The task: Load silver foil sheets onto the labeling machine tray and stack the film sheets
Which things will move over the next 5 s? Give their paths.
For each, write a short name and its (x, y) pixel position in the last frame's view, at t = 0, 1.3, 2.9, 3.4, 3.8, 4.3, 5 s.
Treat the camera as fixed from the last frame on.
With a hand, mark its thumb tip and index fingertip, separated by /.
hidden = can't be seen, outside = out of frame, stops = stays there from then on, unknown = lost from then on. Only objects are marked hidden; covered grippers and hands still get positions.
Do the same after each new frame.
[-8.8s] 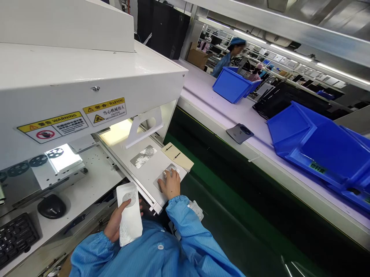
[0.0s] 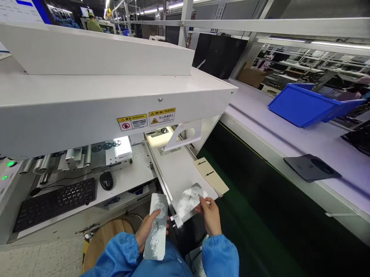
stack of silver foil sheets: (156, 227) (157, 226) (166, 223) (153, 221) (153, 222) (154, 219) (156, 219)
silver foil sheet: (189, 202) (187, 177) (183, 164) stops
left hand: (162, 208)/(165, 215) (159, 211)/(163, 211) (171, 209)/(168, 208) (157, 207)/(159, 207) (158, 208)/(160, 208) stops
right hand: (199, 195)/(203, 201) (183, 192)/(184, 184) (180, 212)/(181, 196) (207, 196)/(205, 195) (192, 200)/(192, 192) (189, 196)/(191, 189) (189, 200)/(189, 192)

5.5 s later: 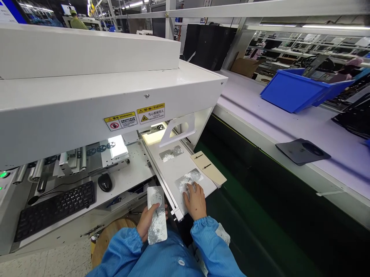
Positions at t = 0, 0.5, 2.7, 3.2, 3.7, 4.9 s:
stack of silver foil sheets: (157, 215) (167, 219) (233, 258) (235, 261) (237, 255) (237, 243)
silver foil sheet: (188, 180) (165, 148) stops
left hand: (160, 203)/(161, 202) (173, 208)/(171, 207) (227, 271)/(226, 246) (230, 274)/(235, 248) (234, 269)/(237, 245) (237, 258)/(231, 236)
right hand: (187, 192)/(187, 184) (179, 209)/(179, 209) unknown

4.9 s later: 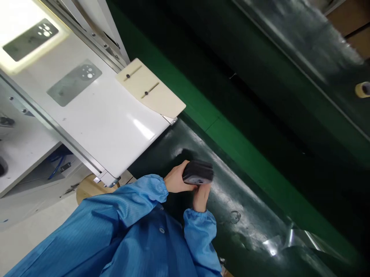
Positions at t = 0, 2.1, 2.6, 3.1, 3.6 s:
stack of silver foil sheets: (198, 173) (51, 251) (6, 237) (22, 213) (30, 209)
silver foil sheet: hidden hidden (11, 218) (86, 134) (81, 123)
left hand: (194, 188)/(192, 168) (48, 247)/(69, 231) outside/(31, 207) (1, 208)/(38, 193) (12, 203)/(44, 189)

